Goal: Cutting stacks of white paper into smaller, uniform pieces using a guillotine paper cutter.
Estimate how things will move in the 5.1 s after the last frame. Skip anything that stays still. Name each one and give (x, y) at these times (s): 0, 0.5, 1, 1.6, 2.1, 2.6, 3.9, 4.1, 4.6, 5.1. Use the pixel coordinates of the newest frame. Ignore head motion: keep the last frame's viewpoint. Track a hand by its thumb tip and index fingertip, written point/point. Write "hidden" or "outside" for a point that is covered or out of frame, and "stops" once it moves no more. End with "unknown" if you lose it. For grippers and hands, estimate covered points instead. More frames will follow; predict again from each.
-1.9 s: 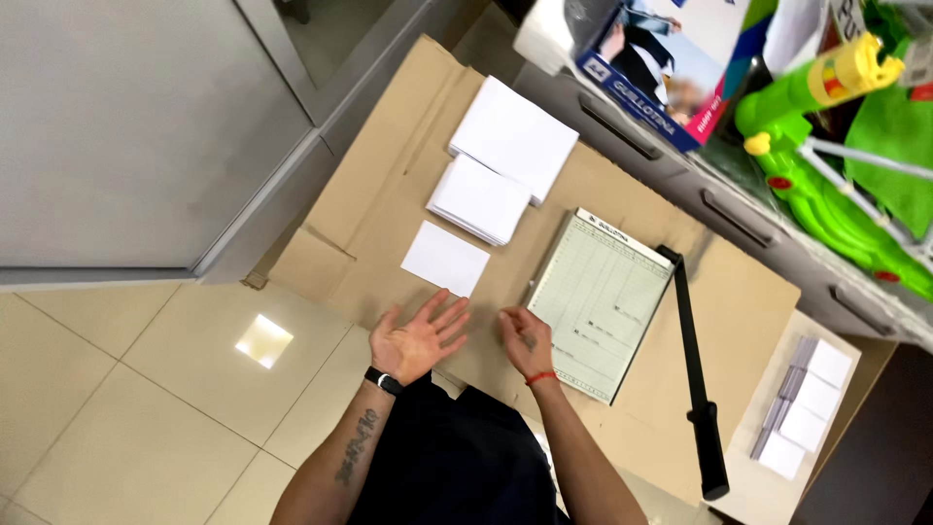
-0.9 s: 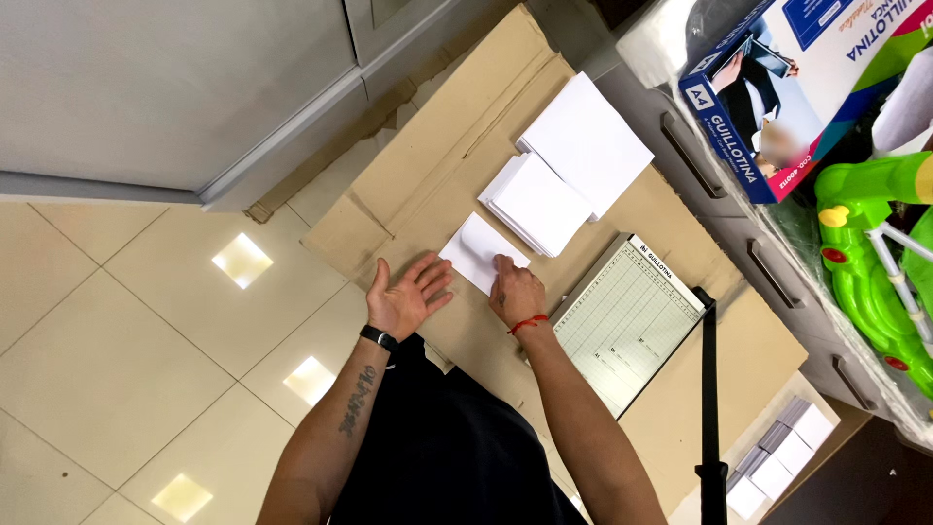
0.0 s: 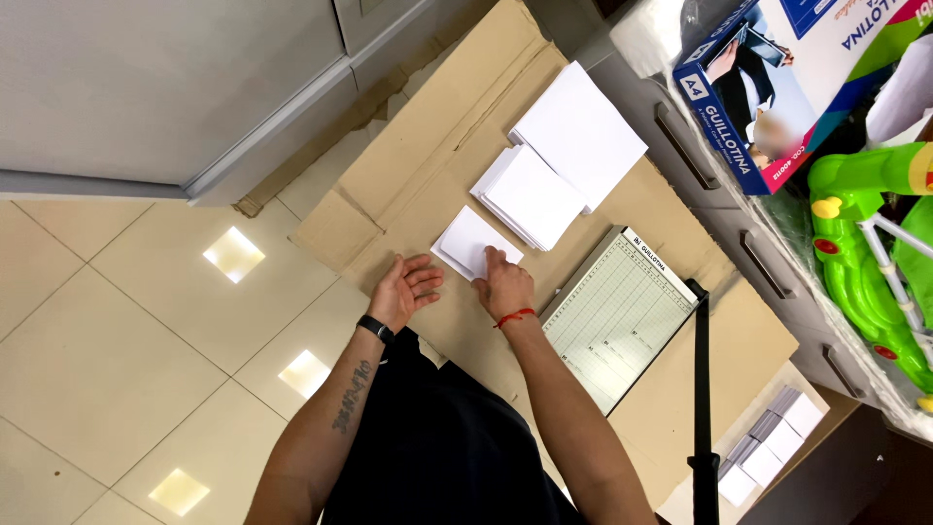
white paper sheet: (478, 242) (477, 245) (477, 244) (480, 245) (488, 255) (539, 301) (624, 378) (634, 372) (628, 372) (641, 362)
left hand: (395, 252)/(429, 256) (403, 256)/(431, 258) (403, 253)/(429, 257) (425, 239)/(435, 243) (442, 251)/(439, 247) (480, 286)/(480, 279) (568, 331)/(566, 334) (573, 333)/(571, 334) (564, 331)/(564, 329) (578, 326)/(577, 314)
right hand: (479, 285)/(488, 252) (472, 292)/(486, 251) (474, 290)/(486, 251) (477, 289)/(485, 254) (508, 287)/(513, 270) (546, 329)/(546, 320) (615, 391)/(615, 385) (620, 391)/(621, 383) (617, 381)/(615, 378) (625, 366)/(626, 363)

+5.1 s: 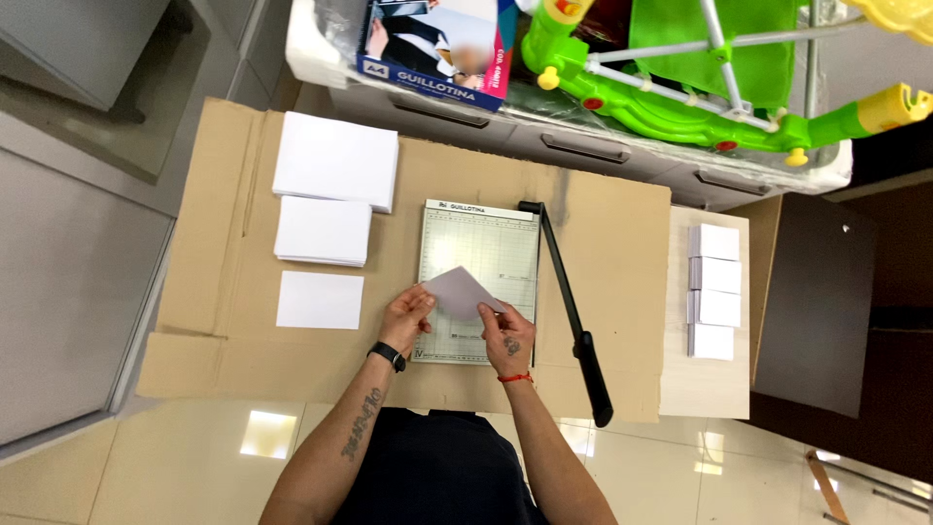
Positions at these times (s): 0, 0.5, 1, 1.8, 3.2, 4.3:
white paper sheet: (461, 293) (451, 305) (481, 314) (545, 281) (536, 260) (541, 259)
black guillotine blade arm: (574, 316) (574, 316) (574, 316) (574, 316) (574, 316) (550, 320)
left hand: (434, 299)/(432, 290) (398, 307)/(394, 293) (438, 317)/(441, 313) (487, 278)/(495, 273) (525, 272)/(528, 252) (533, 275)/(534, 252)
right hand: (482, 304)/(483, 302) (480, 310)/(476, 305) (492, 327)/(495, 331) (553, 296)/(555, 310) (578, 315)/(568, 319) (554, 375)/(532, 399)

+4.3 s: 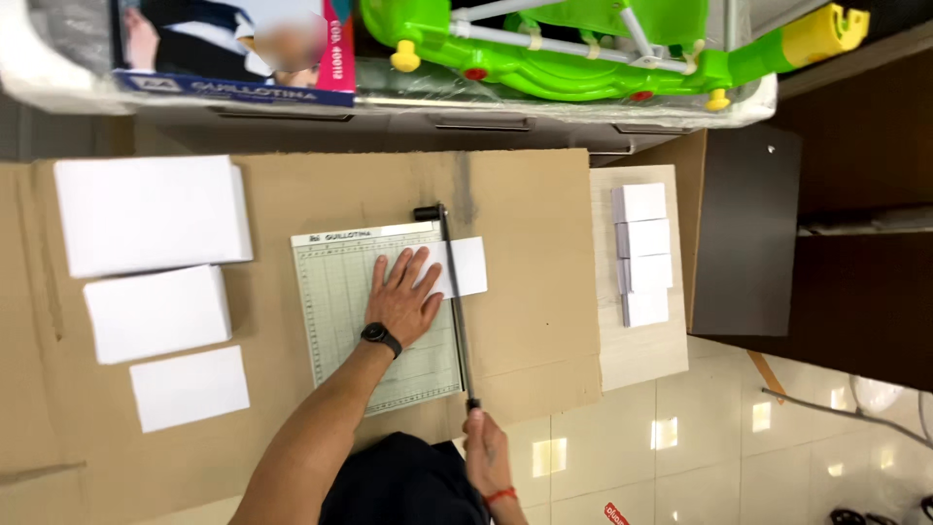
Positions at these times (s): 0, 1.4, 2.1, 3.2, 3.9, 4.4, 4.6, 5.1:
white paper sheet: (448, 268) (457, 267) (467, 266) stops
white paper sheet: (189, 388) (189, 388) (189, 388) (181, 380) (170, 383) (168, 382) (167, 383) (174, 381)
left hand: (439, 293)/(437, 264) (442, 295)/(437, 263) (448, 298)/(442, 259) (203, 469)/(192, 452) (199, 439)/(187, 424) (200, 435)/(185, 422) (200, 436)/(186, 420) (193, 420)/(190, 407)
right hand: (478, 407)/(461, 432) (451, 278)/(450, 278) (502, 326)/(504, 325) (230, 409)/(213, 382) (219, 412)/(197, 375) (211, 409)/(197, 370) (211, 414)/(193, 371) (216, 408)/(197, 366)

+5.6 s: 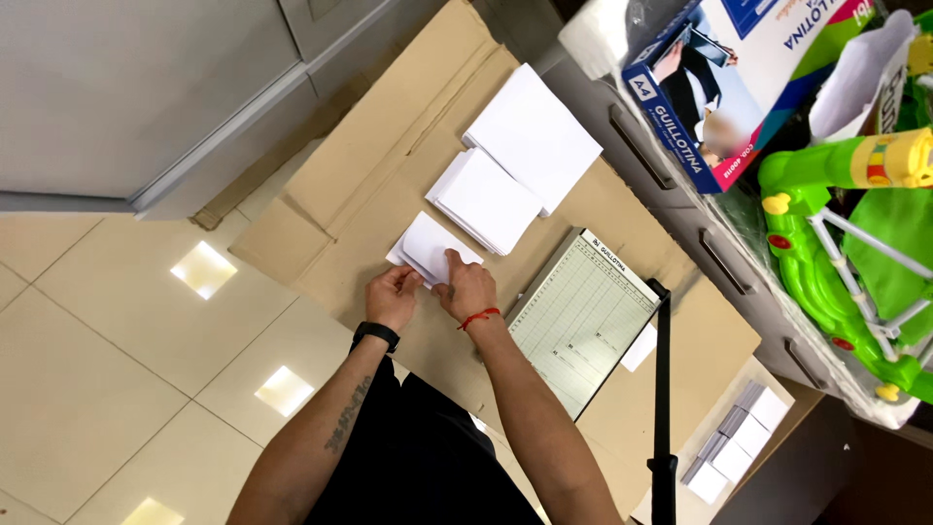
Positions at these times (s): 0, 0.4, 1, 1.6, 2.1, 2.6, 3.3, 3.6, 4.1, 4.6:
white paper sheet: (439, 248) (440, 250) (441, 250) (438, 250) (436, 250) (461, 292) (596, 373) (637, 362) (657, 345) (666, 345)
left hand: (416, 273)/(420, 270) (422, 273)/(424, 270) (422, 277)/(426, 272) (416, 277)/(417, 269) (412, 265)/(412, 272) (414, 294)/(417, 308) (536, 367)/(533, 360) (580, 337)/(585, 334) (622, 344)/(634, 331) (626, 349)/(634, 333)
right hand: (434, 289)/(448, 252) (436, 289)/(448, 254) (437, 288)/(447, 256) (439, 284)/(447, 257) (434, 287)/(447, 263) (478, 333)/(476, 331) (586, 392)/(585, 391) (629, 383)/(627, 383) (639, 364)/(638, 363) (652, 380)/(644, 379)

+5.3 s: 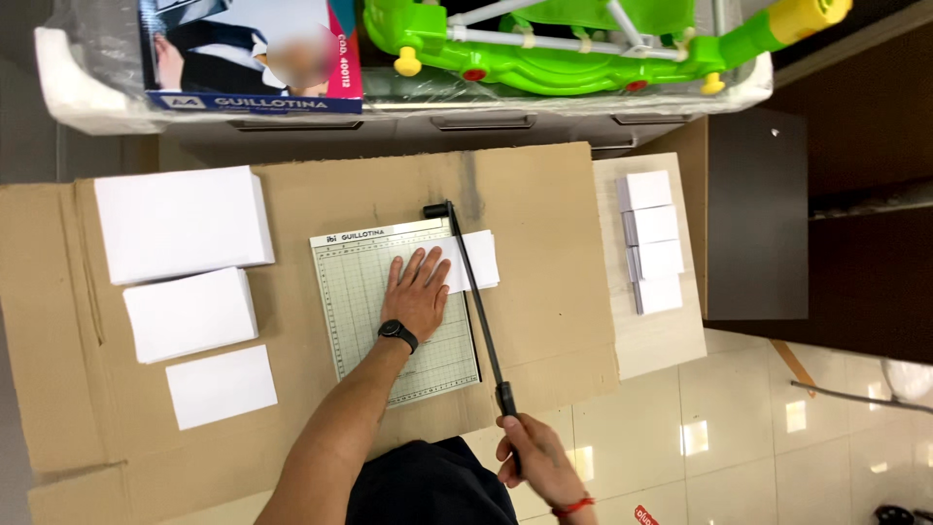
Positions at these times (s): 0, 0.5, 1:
right hand: (505, 417)/(489, 428) (526, 418)/(508, 452) (468, 301)/(466, 301)

